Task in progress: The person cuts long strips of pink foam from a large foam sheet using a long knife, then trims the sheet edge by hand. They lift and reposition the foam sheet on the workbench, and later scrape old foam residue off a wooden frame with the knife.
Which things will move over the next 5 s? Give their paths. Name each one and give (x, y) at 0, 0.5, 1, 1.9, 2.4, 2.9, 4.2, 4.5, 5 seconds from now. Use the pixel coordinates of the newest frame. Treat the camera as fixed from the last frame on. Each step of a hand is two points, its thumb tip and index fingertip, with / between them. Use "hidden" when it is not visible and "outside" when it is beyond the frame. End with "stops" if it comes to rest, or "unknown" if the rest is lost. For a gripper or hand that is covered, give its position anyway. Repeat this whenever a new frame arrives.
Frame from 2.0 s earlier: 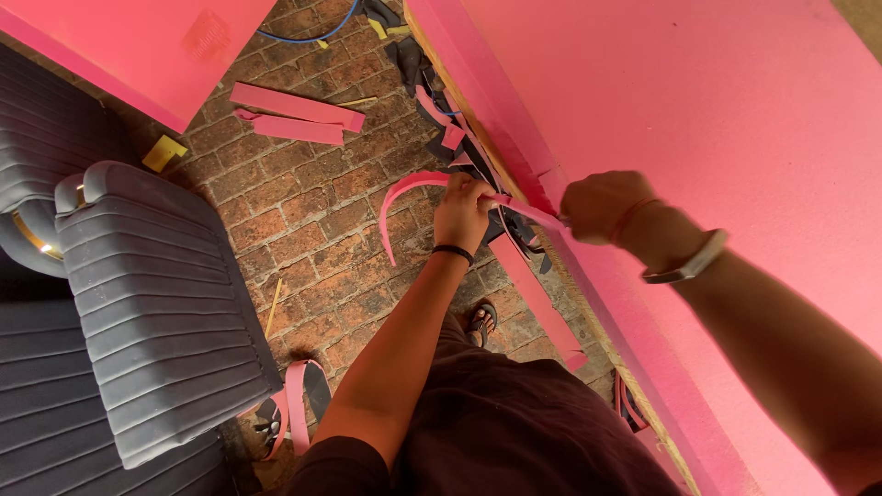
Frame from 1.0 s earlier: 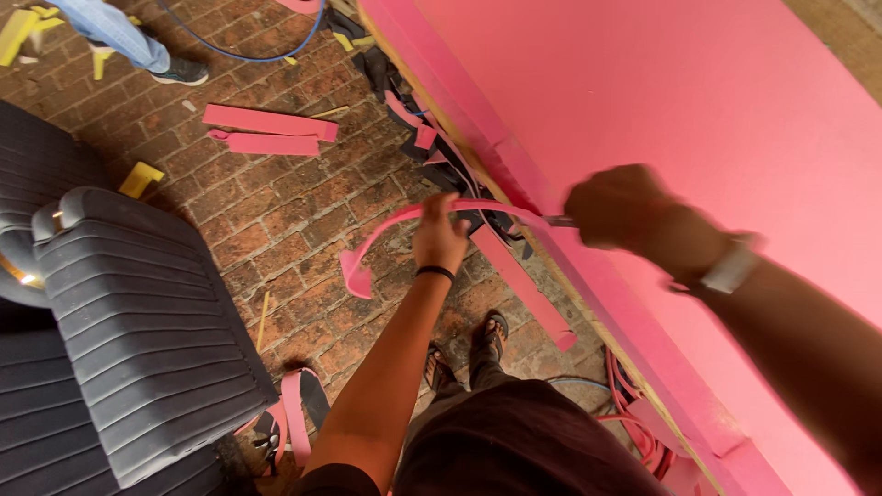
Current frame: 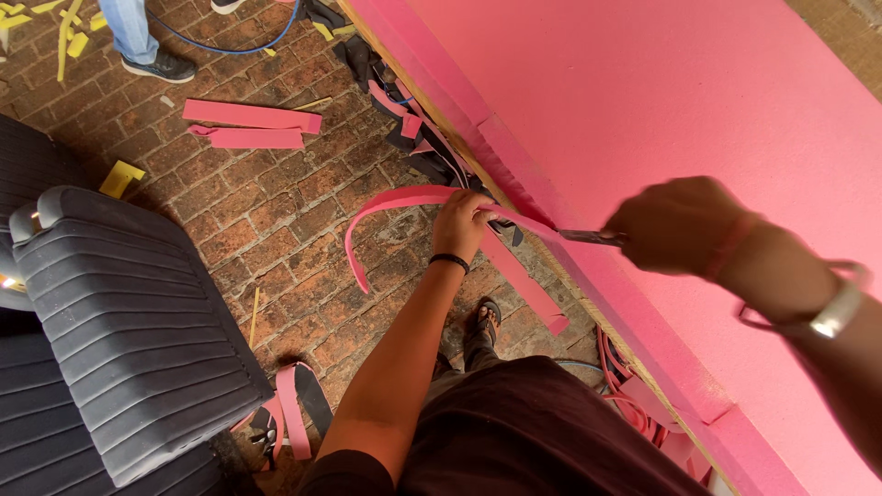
long knife: (593, 237) (600, 262) (628, 289) (682, 341) (676, 333) hidden (769, 455) (758, 457) (767, 484)
long pink foam strip: (448, 194) (449, 209) (449, 231) (539, 277) (525, 278) (519, 282) (523, 316) (576, 338) (595, 376)
left hand: (492, 212)/(489, 205) (487, 224)/(482, 216) (481, 240)/(475, 230) (595, 301)/(596, 288) (577, 298)/(574, 291) (560, 303)/(561, 295) (529, 317)/(524, 309) (639, 389)/(651, 364) (650, 418)/(645, 397)
right hand: (620, 237)/(620, 248) (635, 264)/(630, 272) (624, 293)/(622, 296) (722, 344)/(708, 348) (707, 341)/(695, 337) (712, 360)/(706, 360) (808, 467)/(787, 465) (795, 466)/(778, 461) outside/(791, 492)

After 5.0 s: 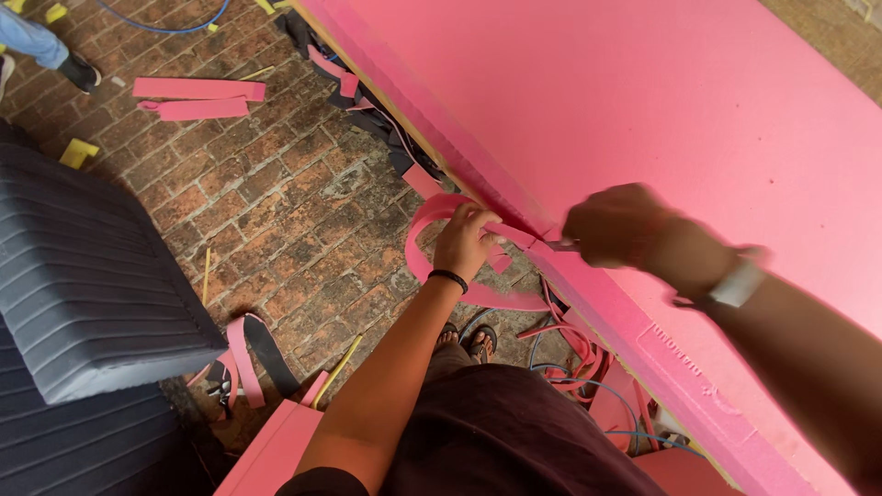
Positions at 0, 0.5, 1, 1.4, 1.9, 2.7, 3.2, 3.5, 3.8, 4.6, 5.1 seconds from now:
long knife: (562, 245) (586, 256) (608, 266) (637, 288) (632, 306) (702, 343) (735, 365) (731, 369) (727, 373) (722, 387) (756, 418)
long pink foam strip: (452, 207) (460, 205) (478, 215) (476, 212) (484, 218) (528, 238) (535, 240) (544, 254) (560, 250) (562, 252) (570, 267)
left hand: (500, 237)/(494, 220) (508, 234)/(497, 211) (559, 250)/(541, 225) (572, 251)/(540, 222) (595, 263)/(536, 217) (641, 296)/(569, 239) (638, 294)/(569, 238) (675, 308)/(586, 258) (684, 309)/(590, 258) (674, 298)/(583, 249) (709, 339)/(602, 307)
right hand: (590, 244)/(581, 249) (602, 253)/(599, 255) (637, 262)/(626, 261) (670, 287)/(654, 290) (659, 306)/(653, 304) (742, 337)/(740, 333) (768, 382)/(751, 372) (700, 361)/(690, 356) (755, 386)/(728, 377) (750, 399)/(726, 390) (751, 421)/(737, 408)

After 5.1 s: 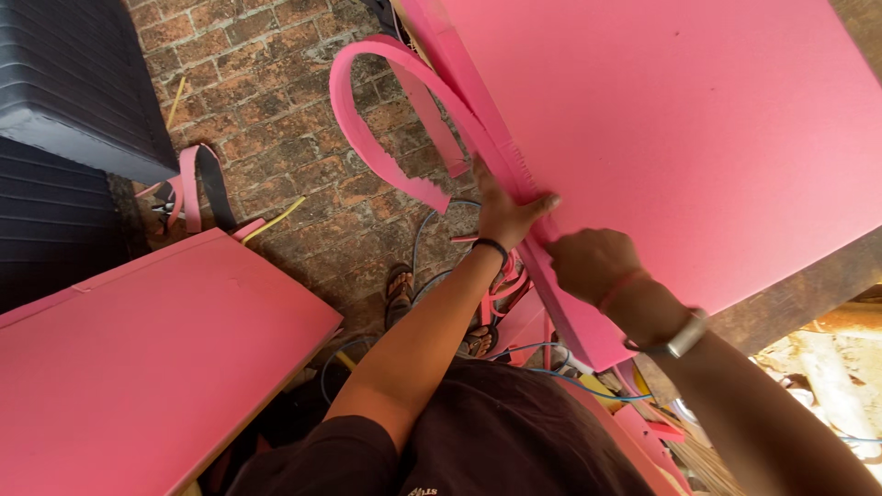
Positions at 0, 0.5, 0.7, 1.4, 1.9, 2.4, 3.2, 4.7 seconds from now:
long knife: (565, 268) (587, 304) (575, 298) (614, 358) (624, 379) (635, 399) (516, 329) outside
long pink foam strip: (434, 83) (451, 109) (466, 120) (465, 120) (472, 130) (478, 135) (311, 141) outside
left hand: (554, 196)/(469, 152) (557, 201)/(483, 151) (558, 200)/(479, 149) (563, 203)/(478, 158) (567, 207)/(482, 162) (573, 211)/(483, 165) (335, 197)/(295, 156) (138, 49)/outside
right hand: (557, 267)/(554, 260) (610, 333)/(588, 308) (593, 317)/(572, 300) (643, 395)/(623, 366) (648, 406)/(638, 399) (656, 426)/(654, 429) (537, 346)/(533, 329) (378, 9)/outside

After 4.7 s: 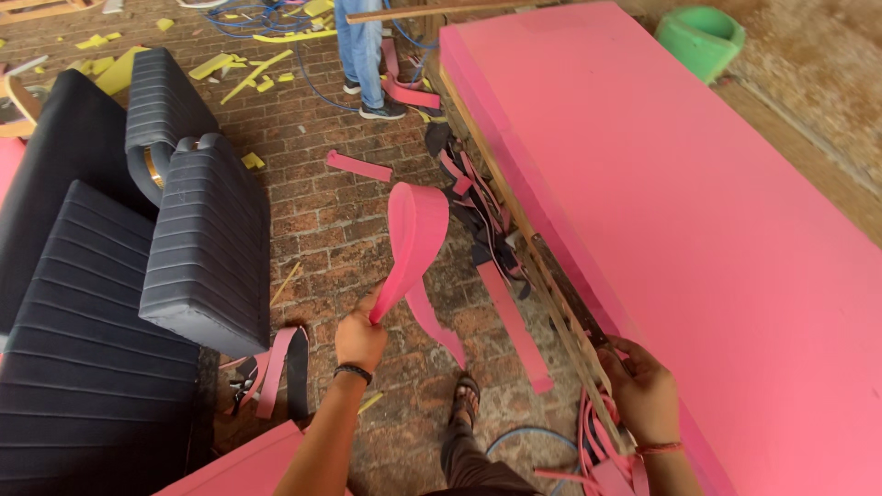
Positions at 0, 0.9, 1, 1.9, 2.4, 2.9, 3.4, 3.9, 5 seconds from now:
long knife: (572, 299) (474, 118) (467, 105) (435, 29) (400, 20) outside (61, 72) outside (40, 149)
long pink foam strip: (416, 227) (374, 91) (349, 81) (335, 36) (276, 25) (207, 38) (116, 91) outside outside
left hand: (369, 328)/(380, 283) (331, 160)/(334, 136) (318, 139)/(318, 122) (337, 79)/(329, 59) (279, 62)/(272, 42) (215, 101)/(201, 82) (133, 107)/(102, 104) outside (31, 239)/(47, 239)
right hand: (603, 354)/(606, 340) (494, 147)/(496, 145) (487, 130)/(490, 129) (449, 58)/(450, 58) (379, 75)/(378, 68) (218, 36)/(226, 40) (137, 105)/(126, 106) (41, 165)/(38, 171) (73, 173)/(73, 171)

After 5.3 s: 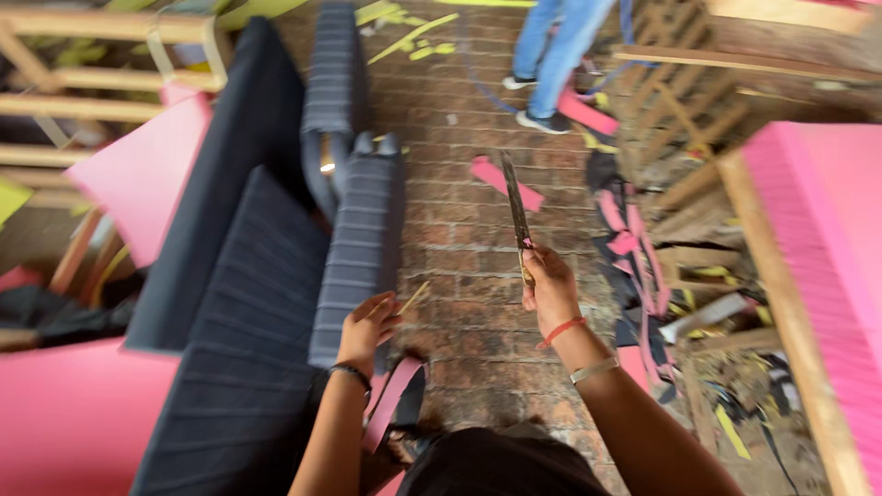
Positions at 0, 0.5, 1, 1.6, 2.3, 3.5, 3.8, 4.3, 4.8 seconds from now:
long knife: (517, 214) (757, 285) (770, 317) (745, 289) (736, 297) (743, 300) (735, 304) (739, 309) (717, 340)
left hand: (387, 300)/(393, 296) (597, 297)/(594, 294) (724, 234)/(717, 236) (801, 244)/(813, 223) (799, 247)/(809, 226) (796, 246)/(807, 226) (793, 247)/(803, 226) (788, 247)/(801, 227) (783, 243)/(797, 227)
right hand: (529, 254)/(527, 251) (786, 345)/(785, 337) (832, 333)/(833, 311) (809, 275)/(799, 249) (797, 275)/(791, 251) (819, 290)/(798, 265) (813, 301)/(792, 275) (813, 294)/(797, 275) (776, 332)/(761, 319)

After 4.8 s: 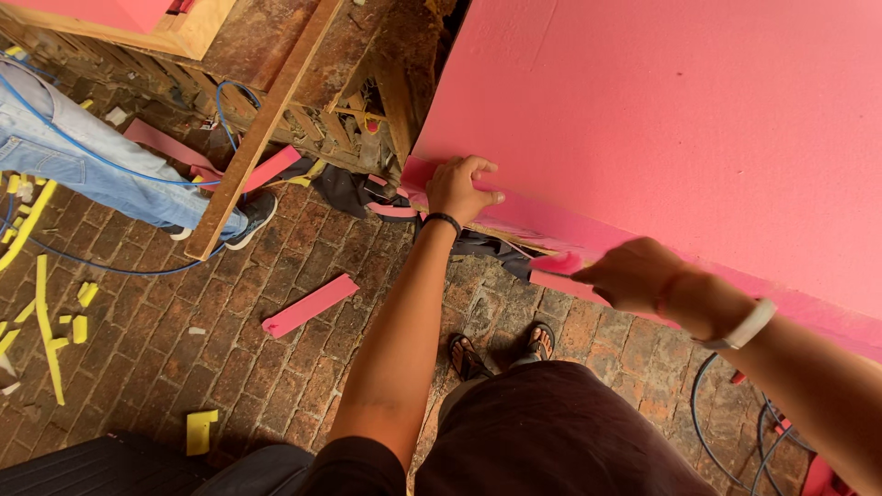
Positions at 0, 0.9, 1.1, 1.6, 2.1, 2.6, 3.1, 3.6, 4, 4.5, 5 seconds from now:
long knife: (558, 270) (573, 100) (573, 107) (515, 112) outside outside outside outside outside outside hidden
left hand: (500, 198)/(490, 171) (427, 172)/(387, 153) (436, 164)/(392, 139) (399, 153)/(369, 140) (389, 135)/(391, 134) (455, 102)/(454, 88) (574, 236)/(596, 180) (596, 285)/(590, 209) (666, 313)/(689, 263) (656, 308)/(678, 273) (749, 324)/(764, 312)
right hand: (593, 290)/(570, 278) (624, 188)/(617, 172) (624, 172)/(614, 170) (559, 141)/(552, 147) outside/(366, 1) (543, 138)/(584, 109) (591, 259)/(652, 254) (625, 356)/(661, 344) (676, 326)/(724, 287) (675, 322)/(704, 284) (789, 345)/(805, 323)

